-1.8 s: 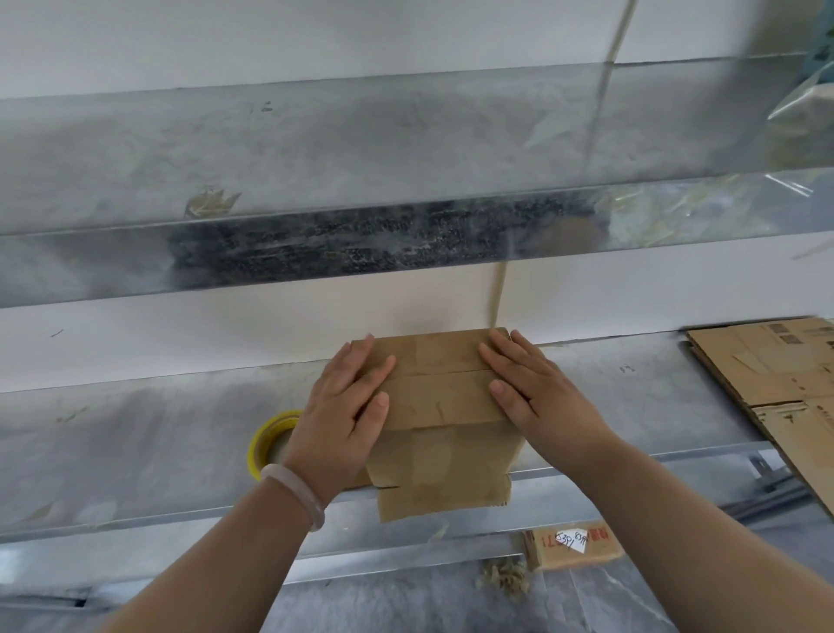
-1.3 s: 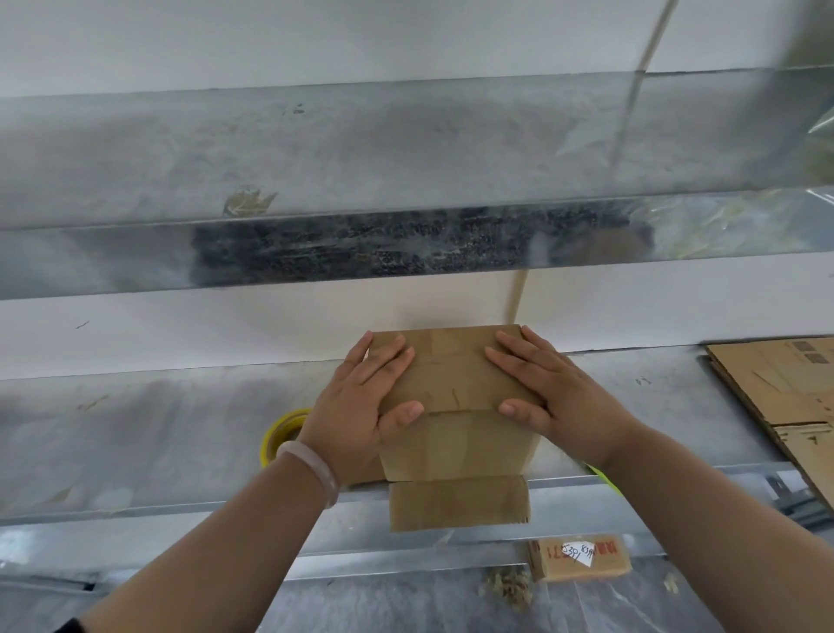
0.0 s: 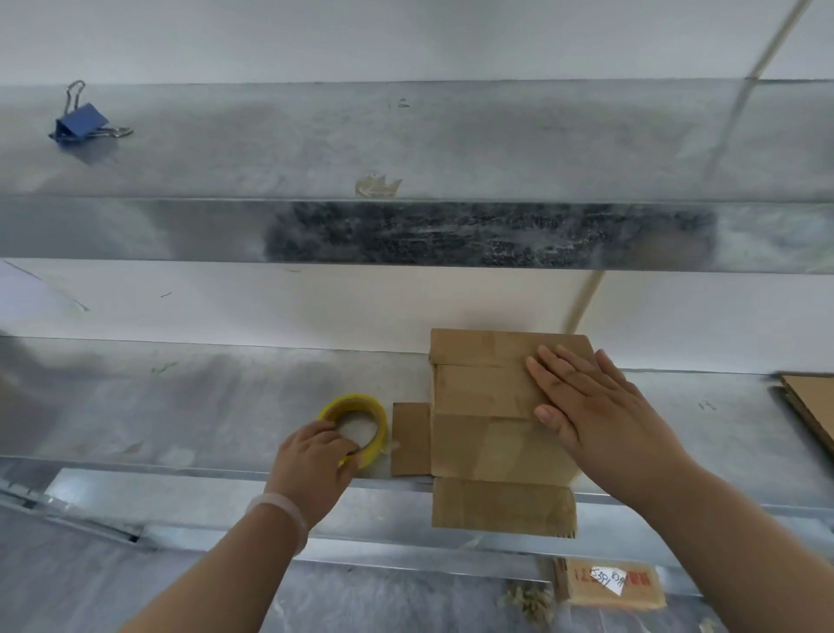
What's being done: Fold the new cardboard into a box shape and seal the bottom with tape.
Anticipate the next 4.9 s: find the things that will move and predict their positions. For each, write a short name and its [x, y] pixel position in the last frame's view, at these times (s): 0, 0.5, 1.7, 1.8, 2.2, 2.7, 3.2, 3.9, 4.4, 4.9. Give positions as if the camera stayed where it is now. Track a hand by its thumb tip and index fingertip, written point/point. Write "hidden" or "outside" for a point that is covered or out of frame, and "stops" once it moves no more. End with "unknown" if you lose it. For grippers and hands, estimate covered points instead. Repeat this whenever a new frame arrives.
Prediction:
small brown cardboard box: [498, 420] [501, 419] [510, 422] [510, 422] [507, 414] [504, 420] [508, 420] [516, 425] stops
yellow tape roll: [353, 431] [391, 343] [503, 353] [496, 362] [437, 335] [410, 335] [421, 341] [519, 338] [550, 342] [561, 348]
left hand: [359, 464]/[353, 469] [369, 342]/[380, 342] [533, 361]/[479, 363] [510, 384]/[472, 385] [477, 341]/[433, 339] [427, 315]/[405, 326] [470, 337]/[457, 311] [519, 319]/[520, 289] [558, 330]/[553, 297] [570, 340]/[569, 304]
right hand: [537, 393]/[534, 369] [536, 391]/[500, 359] [532, 354]/[532, 365] [537, 362]/[538, 372] [548, 361]/[546, 373] [559, 357]/[555, 370] [585, 347]/[575, 360] [592, 343]/[595, 363] [668, 368]/[662, 384] [634, 406]/[637, 418]

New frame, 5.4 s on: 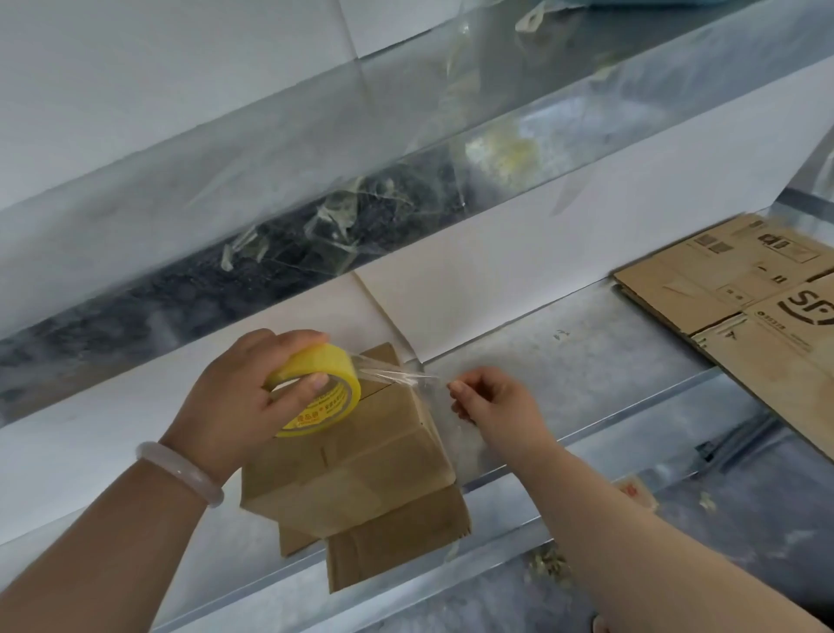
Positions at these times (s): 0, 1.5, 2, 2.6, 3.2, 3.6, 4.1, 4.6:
yellow tape roll: [315, 392] [302, 381] [208, 425] [175, 484] [202, 510] [227, 496] [224, 509] [241, 523]
left hand: [322, 376]/[328, 337] [277, 387]/[289, 365] [204, 407]/[231, 349] [189, 473]/[203, 434] [209, 486]/[237, 439] [233, 479]/[251, 437] [224, 493]/[240, 433] [262, 487]/[246, 421]
right hand: [453, 385]/[454, 393] [389, 414]/[380, 360] [384, 415]/[371, 369] [382, 417]/[372, 373] [378, 415]/[372, 375] [335, 446]/[294, 400] [291, 474]/[315, 421] [266, 489]/[280, 412]

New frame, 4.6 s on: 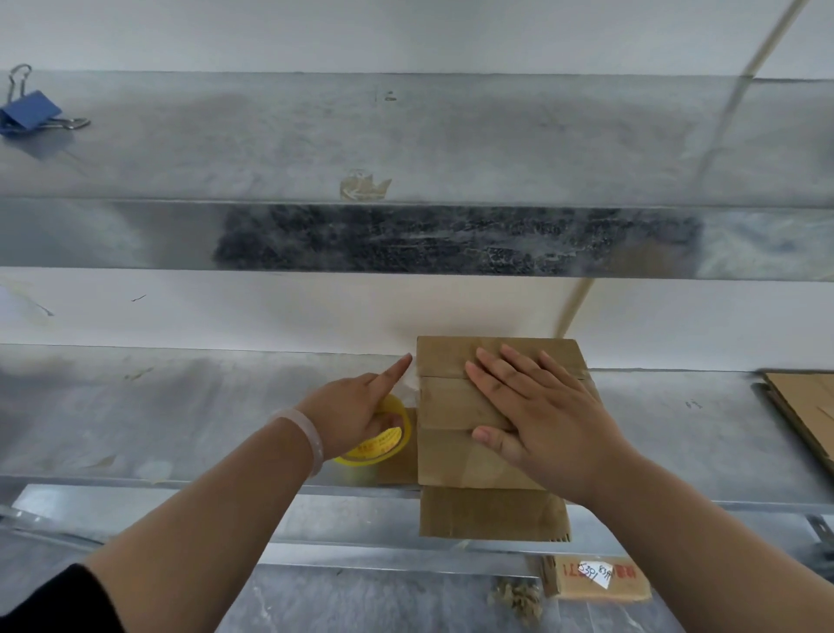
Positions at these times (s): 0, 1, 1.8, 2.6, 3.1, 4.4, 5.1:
yellow tape roll: [374, 433] [360, 433] [399, 420] [397, 439] [354, 444] [355, 408] [326, 390]
green utility knife: hidden hidden hidden [633, 454] [467, 497] [414, 411] [632, 498]
left hand: [402, 412]/[408, 348] [392, 404]/[391, 388] [401, 404]/[415, 398] [408, 404]/[424, 411] [397, 408]/[402, 407] [395, 388]/[396, 389] [350, 395]/[346, 392]
right hand: [474, 421]/[468, 357] [473, 418]/[478, 376] [495, 412]/[482, 346] [655, 486]/[640, 490] [453, 543]/[437, 486] [417, 490]/[415, 400] [595, 535]/[616, 500]

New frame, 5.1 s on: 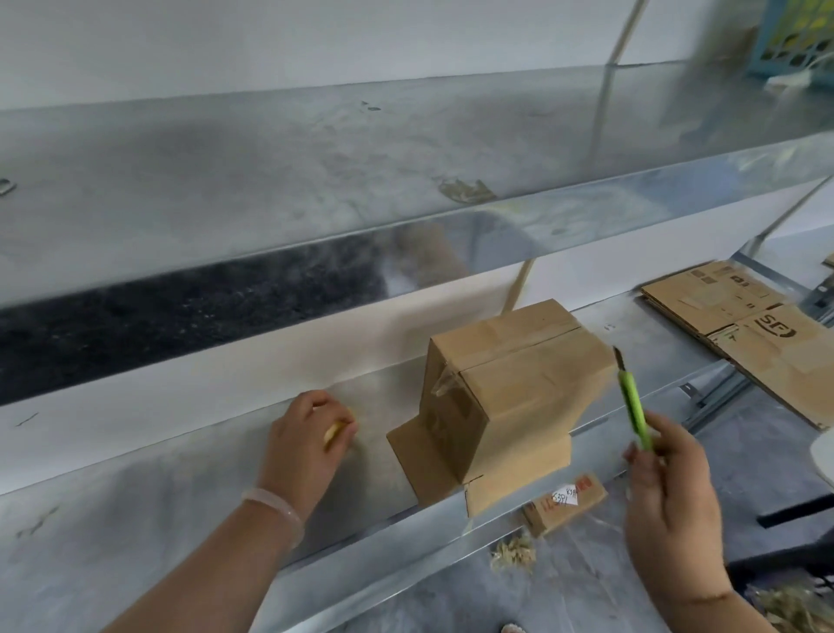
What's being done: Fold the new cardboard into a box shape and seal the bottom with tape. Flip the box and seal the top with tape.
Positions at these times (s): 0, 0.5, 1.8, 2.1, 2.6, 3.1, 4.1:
small brown cardboard box: [511, 398] [511, 398] [527, 394] [528, 394] [533, 407] [560, 371] [515, 383]
yellow tape roll: [331, 431] [321, 442] [353, 444] [353, 444] [353, 444] [353, 444] [320, 449]
green utility knife: [635, 407] [599, 372] hidden hidden hidden [675, 382] [675, 382]
left hand: [350, 428]/[346, 426] [351, 473]/[344, 486] [465, 350]/[442, 369] [462, 374]/[448, 361] [459, 356]/[428, 338] [596, 402]/[508, 361] [319, 503]/[323, 485]
right hand: [638, 444]/[637, 411] [623, 387]/[616, 374] [541, 321]/[535, 323] [557, 315]/[532, 335] [584, 338]/[568, 331] [624, 344]/[605, 322] [589, 384]/[555, 348]

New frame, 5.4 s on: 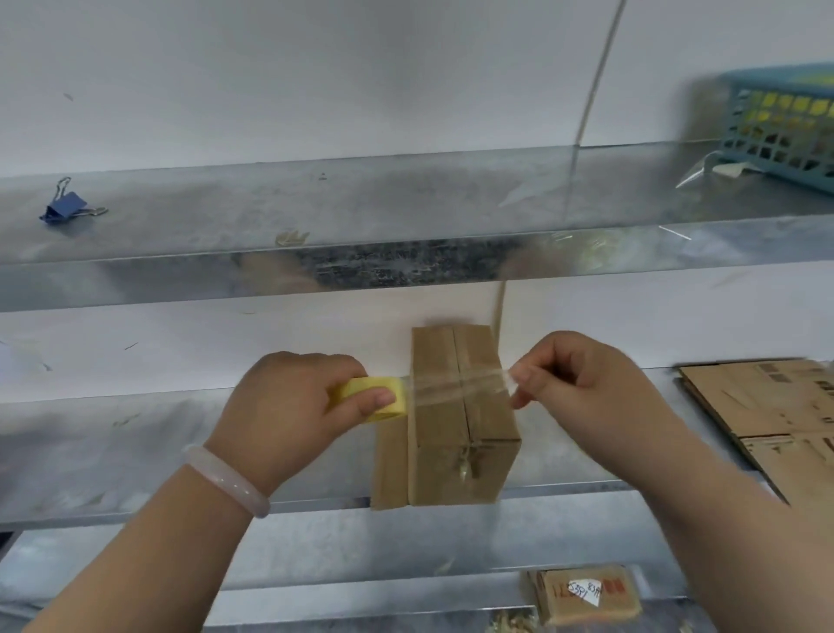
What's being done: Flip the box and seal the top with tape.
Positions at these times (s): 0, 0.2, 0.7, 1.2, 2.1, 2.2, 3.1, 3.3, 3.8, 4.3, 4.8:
small brown cardboard box: [456, 415] [456, 415] [456, 415] [456, 415] [456, 415] [456, 415] [444, 412] [442, 410] [434, 405] [441, 401] [444, 401]
yellow tape roll: [369, 397] [356, 411] [391, 419] [380, 427] [363, 445] [365, 445] [375, 454] [379, 455] [370, 453] [355, 450] [336, 462]
left hand: [385, 387]/[363, 392] [373, 400]/[361, 403] [414, 416]/[388, 411] [394, 413]/[381, 417] [391, 441]/[369, 433] [390, 442]/[371, 434] [390, 440]/[384, 442] [393, 440]/[387, 439] [386, 438]/[383, 435] [369, 453]/[372, 423] [364, 470]/[364, 425]
right hand: [509, 365]/[516, 380] [569, 388]/[569, 403] [548, 436]/[539, 445] [557, 429]/[547, 437] [536, 439]/[527, 446] [522, 445]/[514, 453] [493, 469]/[493, 428] [462, 440]/[455, 400] [434, 455]/[432, 409] [417, 443]/[397, 415] [416, 441]/[398, 416]

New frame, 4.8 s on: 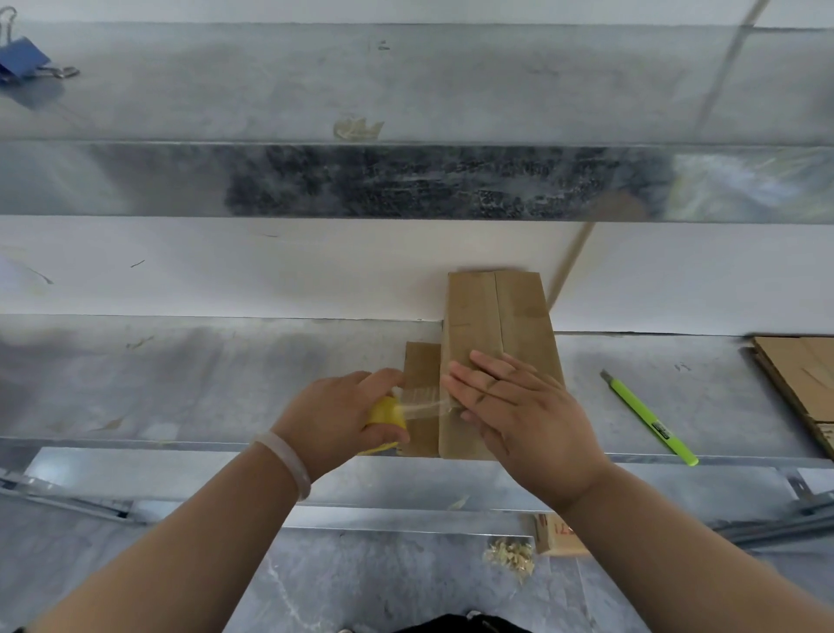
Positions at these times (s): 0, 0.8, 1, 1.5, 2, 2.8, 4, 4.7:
yellow tape roll: [379, 423] [418, 430] [425, 435] [421, 441] [395, 444] [384, 436] [322, 367] [347, 378]
green utility knife: [649, 418] [649, 418] [649, 418] [645, 401] [492, 479] [411, 435] [619, 424] [627, 424]
left hand: [410, 434]/[405, 379] [439, 411]/[436, 414] [442, 410]/[437, 418] [440, 411]/[437, 420] [422, 418]/[430, 416] [420, 414]/[413, 420] [354, 396]/[353, 397] [466, 412]/[446, 366]
right hand: [468, 404]/[448, 374] [499, 408]/[479, 364] [650, 390]/[658, 362] [651, 438]/[655, 433] [499, 531]/[490, 519] [447, 490]/[446, 422] [639, 455]/[635, 435] [548, 419]/[567, 366]

